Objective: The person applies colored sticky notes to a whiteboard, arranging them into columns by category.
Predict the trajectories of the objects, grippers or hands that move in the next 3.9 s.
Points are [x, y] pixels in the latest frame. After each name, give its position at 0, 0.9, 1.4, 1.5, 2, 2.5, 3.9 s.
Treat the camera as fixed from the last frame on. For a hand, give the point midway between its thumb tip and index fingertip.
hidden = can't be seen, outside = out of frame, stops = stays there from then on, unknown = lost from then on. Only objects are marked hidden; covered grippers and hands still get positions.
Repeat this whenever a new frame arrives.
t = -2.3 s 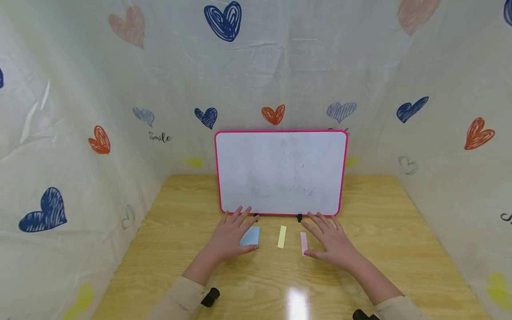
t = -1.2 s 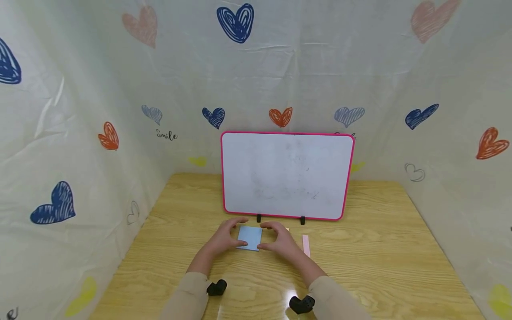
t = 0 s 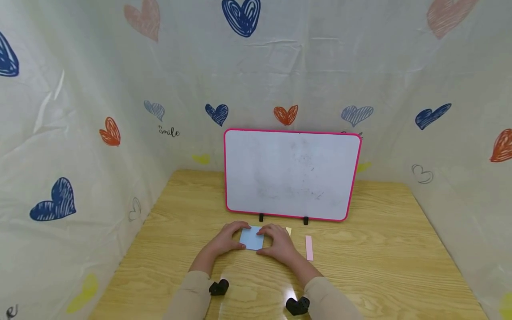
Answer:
light blue square sticky note: [252, 237] [252, 237] [252, 235] [252, 235] [254, 232] [254, 230] [255, 228]
right hand: [253, 246] [254, 245] [255, 245] [256, 245] [258, 243] [259, 239] [263, 234]

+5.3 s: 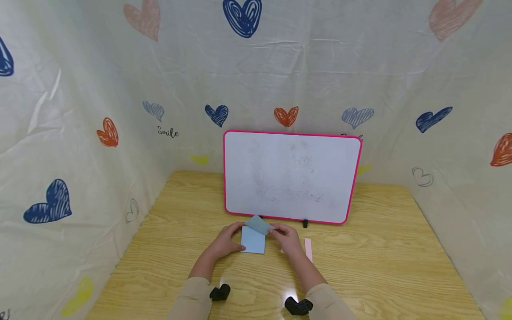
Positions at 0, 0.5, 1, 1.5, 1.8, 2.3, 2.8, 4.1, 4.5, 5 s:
light blue square sticky note: hidden [258, 224] [259, 224] [261, 223] [263, 224] [265, 225] [265, 219] [254, 191] [250, 181] [247, 171]
left hand: [244, 239] [243, 238] [244, 239] [244, 239] [245, 239] [245, 239] [246, 235] [247, 196] [245, 186] [241, 176]

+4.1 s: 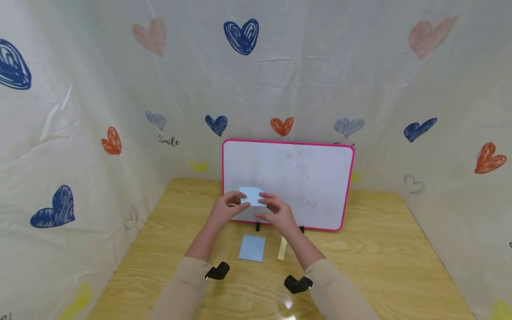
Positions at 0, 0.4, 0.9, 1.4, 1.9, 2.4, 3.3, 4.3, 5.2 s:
light blue square sticky note: [251, 196] [248, 187] [245, 178] [241, 173] [237, 164] [236, 159] stops
left hand: [245, 202] [243, 192] [239, 183] [236, 178] [229, 172] [221, 168] [232, 164] stops
right hand: [254, 209] [251, 199] [249, 182] [245, 171] [242, 161] stops

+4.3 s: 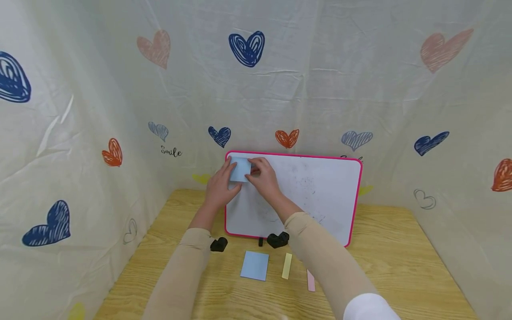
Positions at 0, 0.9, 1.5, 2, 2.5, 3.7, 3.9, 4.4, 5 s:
left hand: [236, 174] [235, 174] [234, 175] [233, 175] [232, 176] [235, 211] [238, 220] [243, 240] [250, 259]
right hand: [243, 169] [242, 171] [237, 177] [236, 180] [239, 182] [256, 216] [259, 223] [265, 243] [259, 265]

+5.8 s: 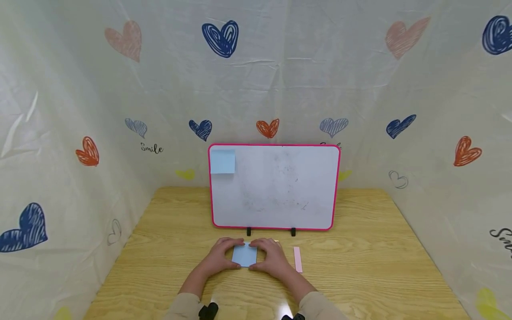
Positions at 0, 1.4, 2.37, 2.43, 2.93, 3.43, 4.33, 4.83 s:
right hand: [245, 259] [248, 263] [250, 259] [250, 259] [252, 256] [252, 256] [253, 254] [256, 253]

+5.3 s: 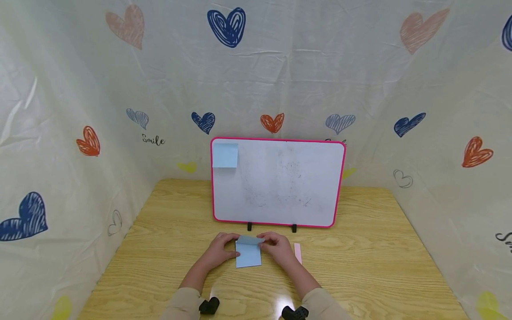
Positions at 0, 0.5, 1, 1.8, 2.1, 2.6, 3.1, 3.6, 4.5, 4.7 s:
light blue square sticky note: [250, 240] [251, 237] [253, 235] [259, 229] [261, 228] [258, 229] [257, 228] [248, 218] [237, 201] [234, 197]
left hand: [238, 247] [238, 247] [237, 248] [239, 248] [239, 248] [239, 246] [236, 242] [233, 226] [228, 206] [225, 202]
right hand: [258, 248] [257, 243] [259, 244] [262, 238] [264, 237] [261, 236] [262, 233] [260, 225] [244, 208] [239, 205]

